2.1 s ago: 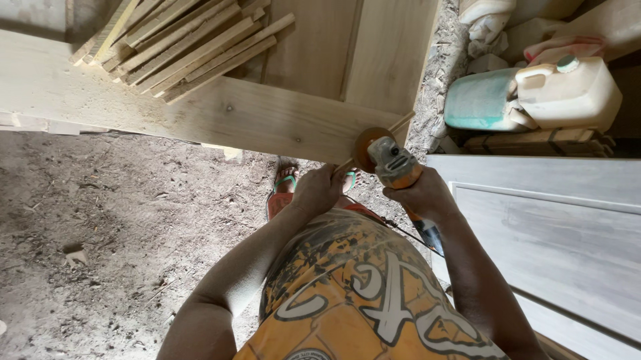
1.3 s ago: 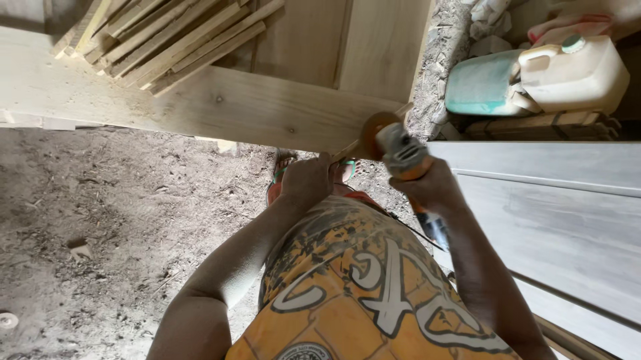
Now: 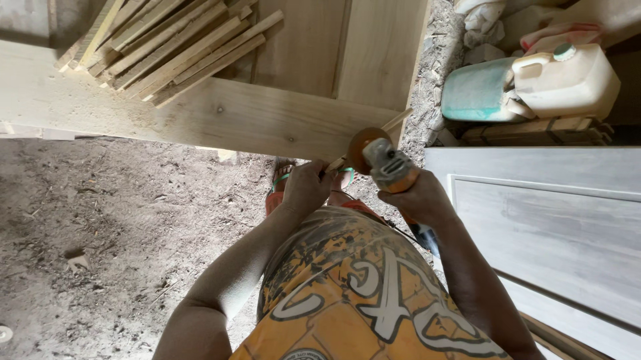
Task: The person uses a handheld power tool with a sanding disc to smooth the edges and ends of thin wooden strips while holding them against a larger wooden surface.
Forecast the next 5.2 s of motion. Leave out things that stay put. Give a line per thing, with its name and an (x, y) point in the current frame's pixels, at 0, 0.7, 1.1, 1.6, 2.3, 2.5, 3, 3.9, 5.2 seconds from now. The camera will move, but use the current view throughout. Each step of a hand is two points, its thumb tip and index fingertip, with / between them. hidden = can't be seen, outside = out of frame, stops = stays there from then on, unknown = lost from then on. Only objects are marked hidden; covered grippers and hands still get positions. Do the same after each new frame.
orange angle grinder with sanding disc: (395, 174) (466, 144) (396, 170) (453, 146) (385, 168) (413, 155) (440, 153) (391, 175) (398, 162)
left hand: (335, 172)/(330, 170) (330, 169)/(323, 174) (329, 168)/(322, 172) (327, 171)/(319, 172) (325, 167)/(313, 171) (321, 171)/(311, 174) (325, 173)/(314, 168) (335, 167)/(327, 167) (328, 166)/(322, 168)
right hand: (380, 200)/(387, 181) (445, 159)/(455, 148) (383, 192)/(388, 178) (433, 162)/(443, 152) (370, 191)/(382, 175) (394, 177)/(404, 162) (418, 170)/(426, 155) (375, 198)/(384, 181) (380, 184)/(391, 171)

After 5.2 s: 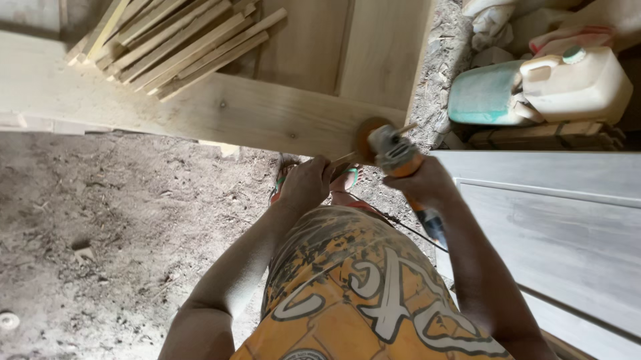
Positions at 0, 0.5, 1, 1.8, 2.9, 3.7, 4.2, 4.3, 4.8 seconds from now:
orange angle grinder with sanding disc: (402, 163) (481, 156) (499, 251) (511, 251) (403, 279) (456, 192) (450, 188) (456, 188) (439, 188)
thin wooden strip: (368, 148) (360, 129) (407, 127) (415, 108) (344, 78) (398, 160) (406, 166) (404, 168) (394, 165)
left hand: (332, 167)/(326, 169) (320, 161)/(312, 164) (399, 143)/(403, 122) (395, 106)/(389, 105) (324, 98)/(321, 92) (379, 179)/(363, 188) (385, 181)/(369, 187) (382, 181)/(365, 187) (371, 177)/(355, 184)
right hand: (384, 185)/(395, 172) (463, 160)/(464, 156) (497, 250)/(494, 235) (512, 254)/(505, 243) (401, 258)/(398, 260) (441, 200)/(448, 192) (433, 202)/(439, 195) (438, 201)/(445, 196) (423, 198)/(431, 191)

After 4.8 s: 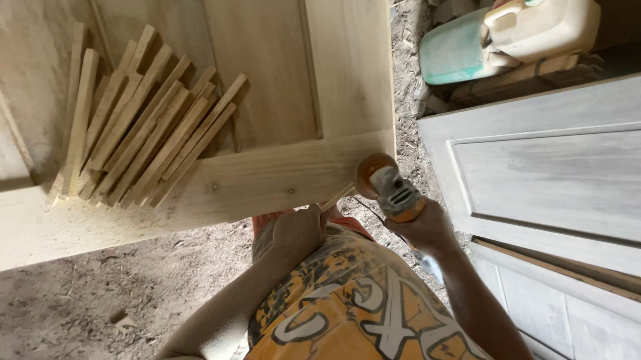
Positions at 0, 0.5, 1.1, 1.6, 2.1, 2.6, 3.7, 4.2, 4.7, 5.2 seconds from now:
orange angle grinder with sanding disc: (403, 204) (442, 181) (389, 196) (450, 169) (404, 192) (431, 190) (433, 192) (422, 189) (411, 200) (439, 180)
thin wooden strip: (350, 189) (352, 184) (350, 176) (355, 174) (348, 185) (352, 182) (355, 178) stops
left hand: (327, 212)/(314, 220) (327, 213)/(315, 221) (327, 207)/(321, 202) (325, 209)/(325, 201) (324, 210)/(324, 206) (324, 213)/(324, 211) (324, 204)/(321, 201) (325, 208)/(320, 202) (324, 210)/(318, 201) (323, 210)/(317, 197)
right hand: (386, 221)/(395, 208) (420, 200)/(434, 192) (372, 217)/(381, 204) (425, 187)/(437, 179) (388, 214)/(395, 199) (412, 212)/(422, 200) (414, 210)/(423, 198) (404, 213)/(412, 202) (396, 220)/(405, 208) (420, 202)/(429, 189)

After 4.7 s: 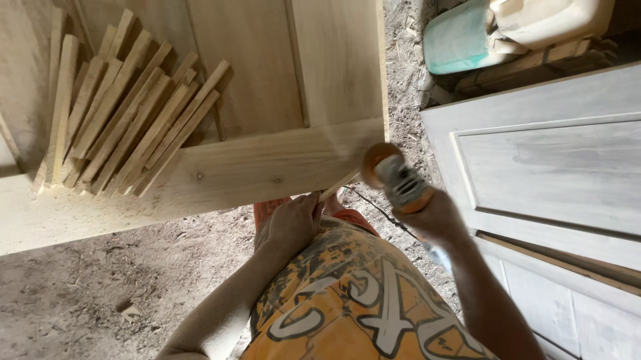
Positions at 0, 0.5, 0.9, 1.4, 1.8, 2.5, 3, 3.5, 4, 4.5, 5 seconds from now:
orange angle grinder with sanding disc: (409, 194) (438, 173) (414, 191) (417, 180) (456, 171) (423, 178) (398, 195) (418, 173) (421, 184) (455, 176) (472, 189)
thin wooden strip: (353, 175) (353, 171) (350, 171) (350, 173) (350, 170) (354, 171) (349, 169) (347, 170) (351, 173) (355, 167) (167, 118)
left hand: (322, 204)/(316, 195) (321, 203)/(315, 191) (322, 201)/(316, 200) (321, 199)/(315, 193) (322, 197)/(318, 189) (321, 201)/(317, 193) (322, 198)/(316, 194) (321, 199)/(316, 195) (318, 193)/(315, 185) (319, 196)/(313, 188) (31, 116)/(6, 109)
right hand: (394, 214)/(403, 202) (418, 195)/(428, 183) (396, 211)/(405, 197) (398, 202)/(409, 191) (433, 185)/(442, 173) (404, 201)/(411, 189) (379, 216)/(388, 205) (400, 197)/(408, 186) (402, 204)/(412, 191) (432, 194)/(445, 185) (459, 194)/(465, 179)

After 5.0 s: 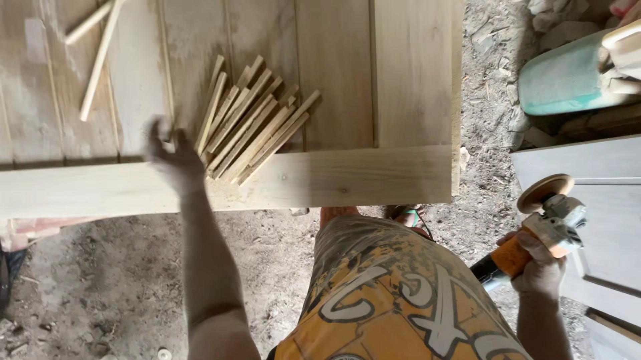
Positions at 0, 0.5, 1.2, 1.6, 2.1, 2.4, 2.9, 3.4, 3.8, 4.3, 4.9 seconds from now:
orange angle grinder with sanding disc: (536, 235) (538, 229) (536, 246) (508, 262) (462, 241) (440, 239) (421, 240) (448, 219) (504, 195) (491, 223) (415, 231)
thin wooden strip: (262, 134) (108, 71) hidden hidden hidden hidden hidden hidden hidden hidden hidden
thin wooden strip: (211, 111) (226, 102) (463, 170) (465, 192) (405, 208) (388, 205) stops
left hand: (172, 123)/(158, 117) (215, 134)/(216, 136) (423, 177)/(425, 168) (417, 207)/(415, 199) (371, 224)/(363, 221) (365, 225)/(362, 220) (370, 227)/(363, 226) (366, 228)/(359, 228) (364, 229)/(358, 228) (366, 223)/(366, 225) (363, 228)/(358, 228)
right hand: (521, 238)/(528, 225) (522, 229)/(527, 218) (520, 250)/(529, 238) (480, 269)/(490, 261) (438, 258)/(454, 243) (423, 263)/(434, 248) (407, 267)/(417, 245) (432, 244)/(442, 228) (482, 213)/(491, 202) (468, 241)/(480, 226) (403, 258)/(413, 238)

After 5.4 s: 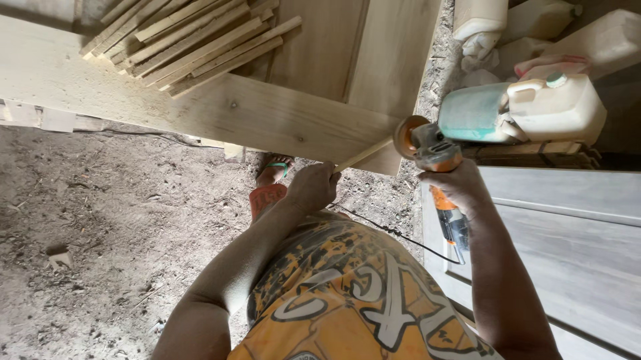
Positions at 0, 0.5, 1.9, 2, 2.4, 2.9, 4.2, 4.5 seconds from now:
orange angle grinder with sanding disc: (440, 161) (475, 169) (457, 159) (470, 160) (434, 177) (389, 178) (410, 177) (452, 163)
right hand: (421, 179)/(427, 169) (454, 178)/(460, 174) (439, 173)/(445, 165) (449, 168)/(455, 161) (414, 195)/(421, 185) (377, 199)/(385, 185) (394, 198)/(403, 189) (433, 177)/(438, 166)

